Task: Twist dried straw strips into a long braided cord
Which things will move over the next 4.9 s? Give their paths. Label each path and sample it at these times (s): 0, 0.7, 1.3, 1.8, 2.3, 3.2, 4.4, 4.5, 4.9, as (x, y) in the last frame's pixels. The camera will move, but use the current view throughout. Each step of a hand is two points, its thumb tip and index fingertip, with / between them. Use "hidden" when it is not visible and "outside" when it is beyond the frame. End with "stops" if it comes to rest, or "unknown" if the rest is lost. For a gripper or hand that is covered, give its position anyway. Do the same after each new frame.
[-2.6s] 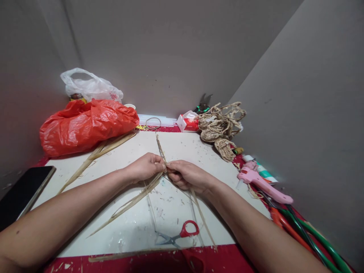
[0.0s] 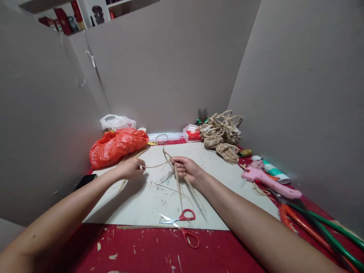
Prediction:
thin straw strand: hidden hidden hidden hidden hidden (159, 181) (144, 202) (129, 198) (145, 195)
left hand: (143, 172)/(145, 173) (135, 162)/(130, 162) (128, 167)/(121, 167) (130, 162)/(127, 164) (128, 167)/(126, 169) (159, 188)/(160, 190) (121, 206)/(120, 210) (113, 192)/(114, 192) (127, 177)/(120, 182)

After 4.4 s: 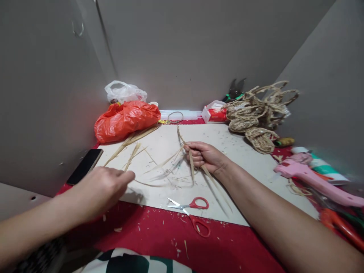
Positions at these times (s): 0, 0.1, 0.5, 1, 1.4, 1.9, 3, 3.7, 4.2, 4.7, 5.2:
braided straw cord: (183, 143) (182, 143) (182, 144) (181, 143) (180, 142) (179, 140) (177, 143) stops
thin straw strand: (151, 185) (134, 181) (152, 177) (140, 151) stops
dried straw strip: (130, 159) (130, 159) (134, 153) (137, 148) (131, 169) (150, 168) (149, 172) (153, 177) (152, 177) (149, 175) (150, 180)
left hand: (125, 187)/(124, 190) (115, 172)/(117, 171) (132, 156)/(125, 161) (134, 154)/(134, 155) (159, 146)/(158, 146) (174, 150)/(172, 153) (175, 156)/(171, 157) (180, 149)/(179, 154) (176, 150)/(176, 154) (180, 150)/(176, 154) (178, 153)/(176, 155)
right hand: (186, 146)/(190, 149) (186, 146)/(190, 149) (185, 146)/(189, 151) (184, 146)/(188, 151) (183, 146)/(186, 151) (182, 145)/(185, 152) (179, 145)/(183, 154) (178, 148)/(183, 156) (181, 151)/(184, 155) (177, 154)/(186, 161) (176, 157)/(179, 166)

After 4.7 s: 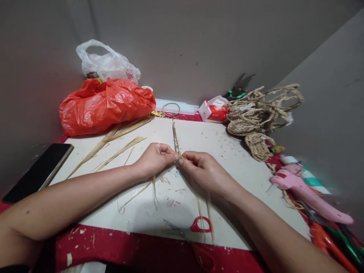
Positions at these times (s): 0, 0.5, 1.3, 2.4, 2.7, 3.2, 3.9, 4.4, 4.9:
left hand: (182, 157)/(176, 161) (177, 159)/(175, 162) (178, 155)/(174, 158) (178, 163)/(179, 166) (175, 171)/(180, 169) (175, 157)/(176, 166) (179, 162)/(176, 167) (180, 161)/(175, 168) (182, 159)/(178, 165)
right hand: (177, 161)/(187, 171) (176, 166)/(179, 177) (176, 172)/(190, 190) (175, 157)/(183, 168) (173, 162)/(184, 169) (176, 161)/(178, 167) (178, 163)/(182, 173) (176, 167)/(179, 181) (179, 175)/(195, 195)

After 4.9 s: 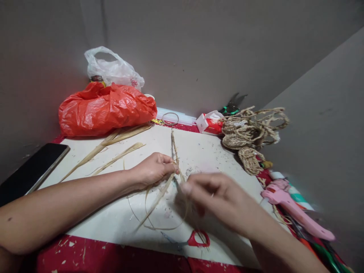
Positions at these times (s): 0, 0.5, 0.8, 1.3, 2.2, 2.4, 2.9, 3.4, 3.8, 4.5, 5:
left hand: (182, 169)/(178, 174) (182, 172)/(180, 179) (175, 173)/(172, 182) (180, 205)/(176, 210) (179, 168)/(178, 183) (180, 172)/(175, 180) (179, 171)/(173, 180) (181, 168)/(173, 175) (183, 172)/(174, 179) (173, 168)/(167, 179) (167, 197)/(169, 194)
right hand: (181, 186)/(196, 207) (178, 168)/(188, 183) (176, 169)/(182, 181) (174, 173)/(177, 180) (175, 174)/(176, 185) (178, 176)/(182, 188) (176, 182)/(177, 195) (183, 193)/(199, 221) (174, 167)/(186, 185) (175, 169)/(186, 183) (174, 177)/(178, 184)

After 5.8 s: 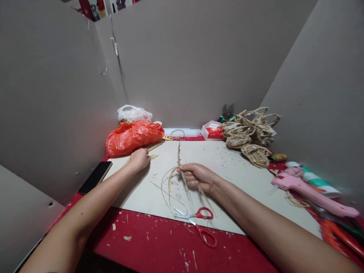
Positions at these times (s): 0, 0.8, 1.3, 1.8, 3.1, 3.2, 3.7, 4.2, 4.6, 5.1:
wide dried straw strip: (151, 158) (166, 183) (169, 188) (176, 193) hidden hidden hidden hidden hidden hidden
left hand: (150, 158)/(149, 157) (173, 169)/(167, 167) (176, 172)/(171, 173) (176, 172)/(172, 173) (140, 154)/(140, 155) (159, 162)/(158, 167) (127, 182)/(121, 186) (171, 164)/(174, 159) (181, 164)/(182, 169) (184, 163)/(178, 168)

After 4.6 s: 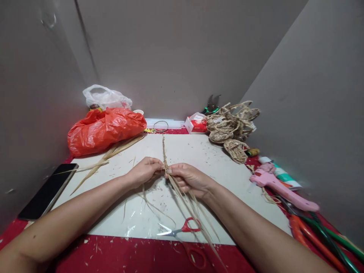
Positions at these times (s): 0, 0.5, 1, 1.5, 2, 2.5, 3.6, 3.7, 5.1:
left hand: (164, 168)/(165, 174) (168, 168)/(160, 173) (166, 170)/(162, 175) (166, 172)/(163, 178) (166, 171)/(159, 179) (168, 171)/(166, 177) (161, 188)/(162, 185) (160, 197)/(164, 192) (165, 175)/(164, 182)
right hand: (167, 172)/(170, 176) (164, 174)/(171, 178) (163, 176)/(165, 182) (168, 174)/(174, 181) (167, 178)/(169, 190) (168, 164)/(180, 180) (161, 173)/(172, 183) (160, 174)/(167, 183) (170, 179)/(174, 189)

